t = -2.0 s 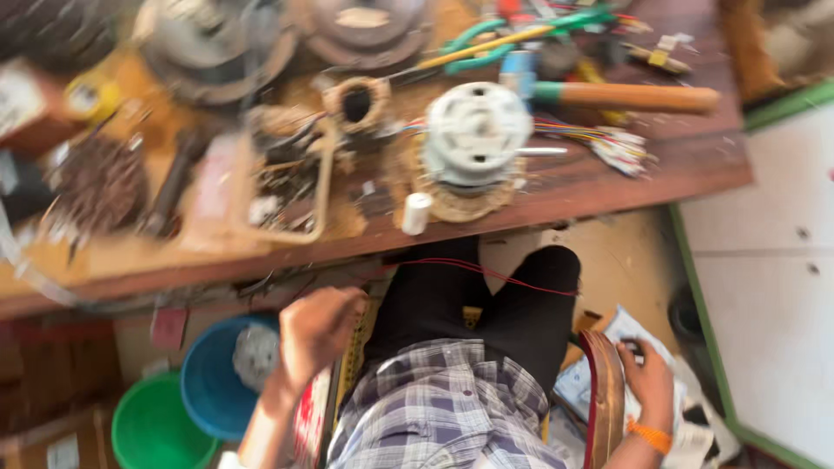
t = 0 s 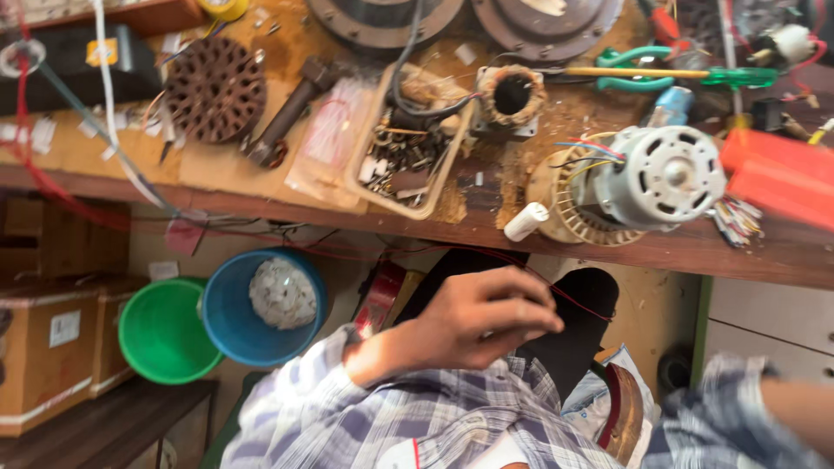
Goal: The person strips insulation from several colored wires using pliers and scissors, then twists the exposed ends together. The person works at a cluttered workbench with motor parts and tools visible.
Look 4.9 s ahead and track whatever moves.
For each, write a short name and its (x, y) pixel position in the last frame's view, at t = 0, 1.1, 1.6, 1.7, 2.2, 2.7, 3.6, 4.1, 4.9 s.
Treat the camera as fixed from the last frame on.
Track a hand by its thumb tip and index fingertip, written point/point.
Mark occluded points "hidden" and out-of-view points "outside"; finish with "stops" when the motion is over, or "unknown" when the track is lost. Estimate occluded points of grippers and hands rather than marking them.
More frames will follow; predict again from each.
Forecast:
orange-handled cutting pliers: (782, 176) (526, 281) (539, 286) (540, 282) (495, 219) (478, 163) (479, 158) (476, 162) (474, 164)
black cable with colored wires: (401, 91) (401, 91) (401, 91) (401, 91) (457, 91) (455, 103) (399, 92) (394, 84) (393, 84)
left hand: (545, 336)/(559, 323) (494, 329)/(498, 356) (468, 285)/(444, 332) (479, 300)/(454, 334) (441, 97)/(436, 92) (454, 109)/(445, 100) (457, 143)/(453, 101) (454, 129)/(456, 105) (427, 151)/(454, 103)
right hand: (805, 153)/(821, 126) (517, 297)/(523, 267) (500, 340)/(509, 243) (506, 328)/(505, 242) (480, 274)/(482, 200) (480, 209)/(457, 157) (474, 179)/(461, 174) (471, 196)/(457, 175) (477, 182)/(457, 171)

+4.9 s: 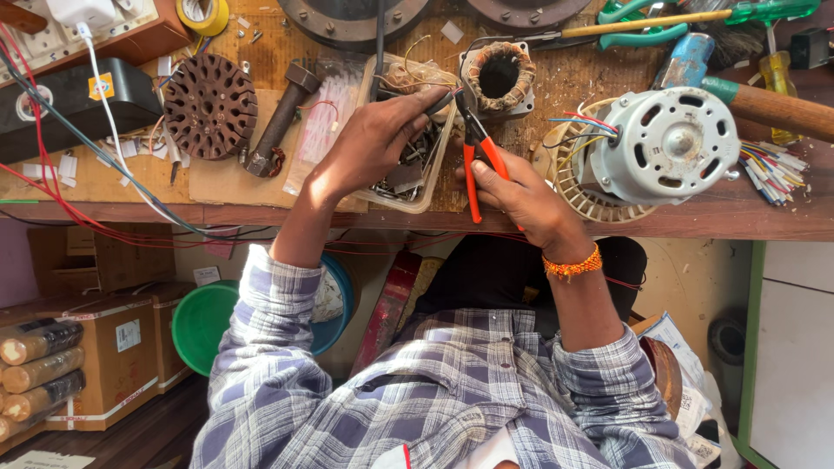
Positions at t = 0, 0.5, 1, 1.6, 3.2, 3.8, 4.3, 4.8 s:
orange-handled cutting pliers: (474, 143) (472, 141) (473, 142) (467, 140) (475, 144) (513, 231) (569, 222) (636, 211)
black cable with colored wires: (379, 72) (372, 77) (377, 78) (380, 71) (389, 68) (383, 57) (321, 85) (344, 130)
left hand: (425, 136)/(446, 83) (443, 117)/(441, 80) (455, 97)/(446, 82) (440, 99)/(439, 86) (447, 99)/(445, 81) (417, 110)/(417, 92) (229, 102)/(230, 76) (299, 158)/(293, 145)
right hand: (477, 163)/(459, 153) (467, 162)/(462, 159) (466, 163)/(463, 160) (460, 161)/(451, 162) (464, 155)/(461, 167) (510, 251)/(510, 235) unknown

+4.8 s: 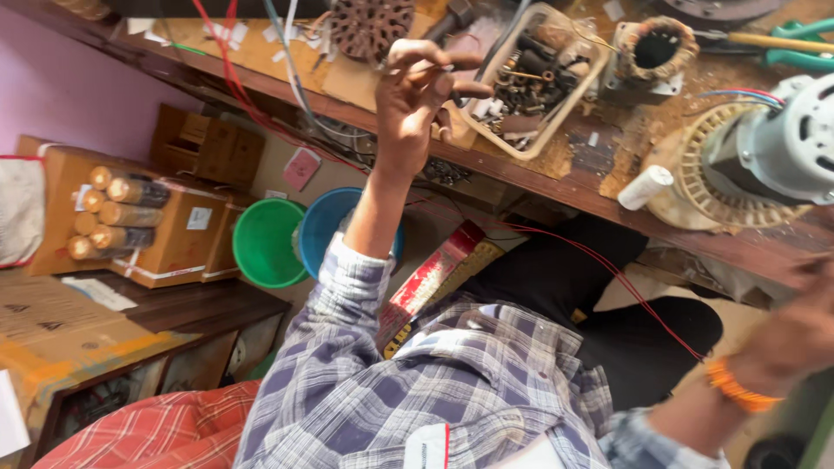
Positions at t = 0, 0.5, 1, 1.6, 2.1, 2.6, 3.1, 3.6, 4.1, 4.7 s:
orange-handled cutting pliers: (764, 220) outside stops
black cable with colored wires: (493, 59) (515, 85) (536, 134) (533, 135) (522, 167) (489, 202) (483, 190) (484, 161) (460, 160) (591, 326)
left hand: (442, 73)/(441, 60) (481, 113)/(480, 99) (551, 197)/(560, 195) (559, 228)/(577, 212) (520, 196)/(523, 171) (475, 172)/(502, 190) (469, 145)/(505, 170) unknown

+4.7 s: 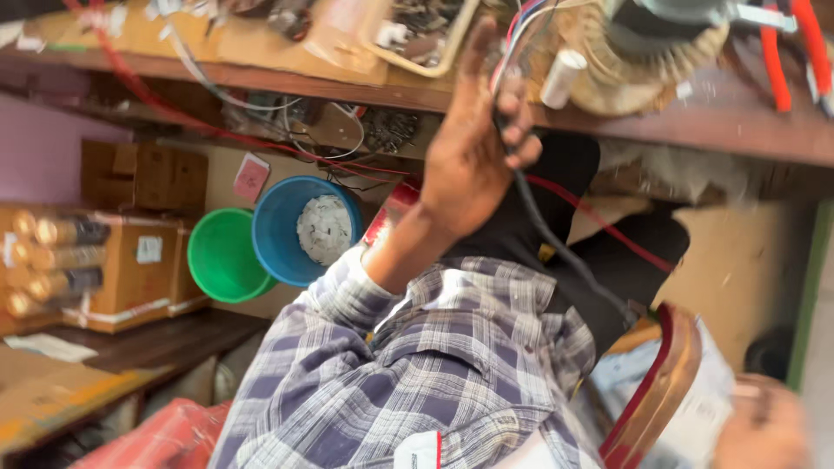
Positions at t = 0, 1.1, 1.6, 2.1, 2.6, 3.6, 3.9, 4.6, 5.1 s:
black cable with colored wires: (541, 221) (530, 228) (547, 225) (539, 241) (527, 242) (518, 249) (522, 259) (520, 251) (532, 258)
left hand: (479, 102)/(486, 41) (525, 216)/(537, 220) (512, 244)/(513, 219) (529, 232)/(522, 200) (516, 241)/(521, 225) (507, 255)/(509, 241) (511, 259)/(511, 258) (512, 252)/(514, 242) (522, 267)/(520, 255)
right hand: (728, 389)/(729, 378) (542, 246)/(552, 232) (566, 237)/(552, 222) (539, 242)/(534, 240) (543, 251)/(518, 259) (518, 254)/(528, 248) (524, 267)/(524, 258) (519, 256)/(529, 246) (544, 270)/(541, 256)

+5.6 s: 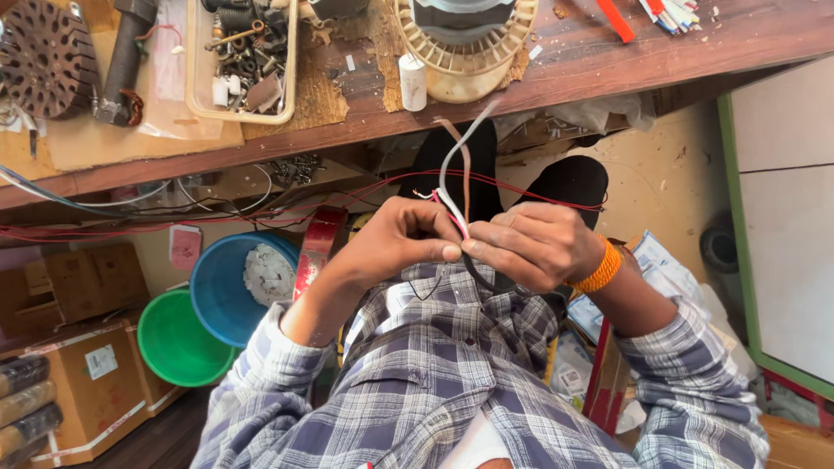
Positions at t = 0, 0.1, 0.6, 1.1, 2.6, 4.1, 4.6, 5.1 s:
black cable with colored wires: (469, 258) (474, 236) (477, 213) (463, 201) (467, 218) (443, 225) (418, 215) (420, 213)
left hand: (455, 251)/(453, 247) (465, 238)/(464, 234) (467, 192)/(473, 180) (461, 181)/(469, 170) (464, 273)/(462, 224) (441, 219)/(455, 213) (398, 199)/(413, 190) (393, 216)/(403, 190)
right hand: (485, 246)/(472, 235) (488, 233)/(480, 223) (481, 167)/(481, 166) (476, 181)/(477, 170) (468, 184)/(466, 188) (456, 199)/(456, 193) (425, 231)/(424, 218) (436, 224)/(419, 217)

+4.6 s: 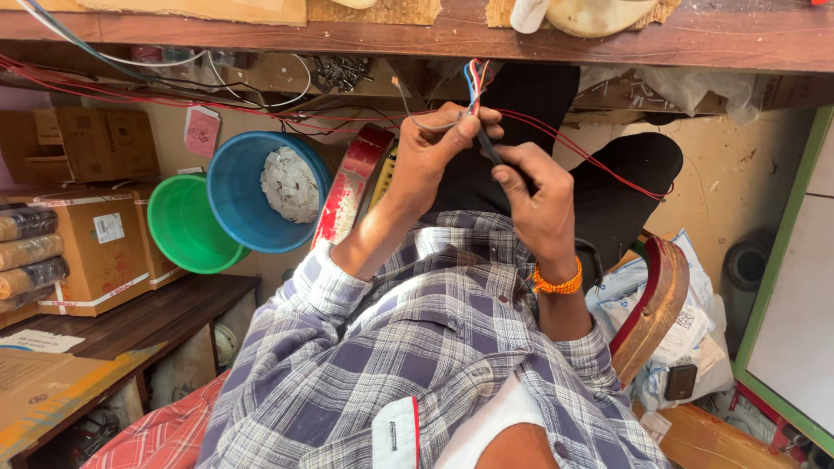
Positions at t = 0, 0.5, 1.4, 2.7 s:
black cable with colored wires: (487, 146) (487, 145) (478, 169) (514, 162)
left hand: (471, 122)/(489, 116) (458, 141)/(475, 113) (478, 161)/(484, 161) (506, 162)/(519, 152)
right hand: (492, 166)/(492, 151) (504, 161)/(484, 150) (501, 142)/(502, 126) (545, 113)/(543, 109)

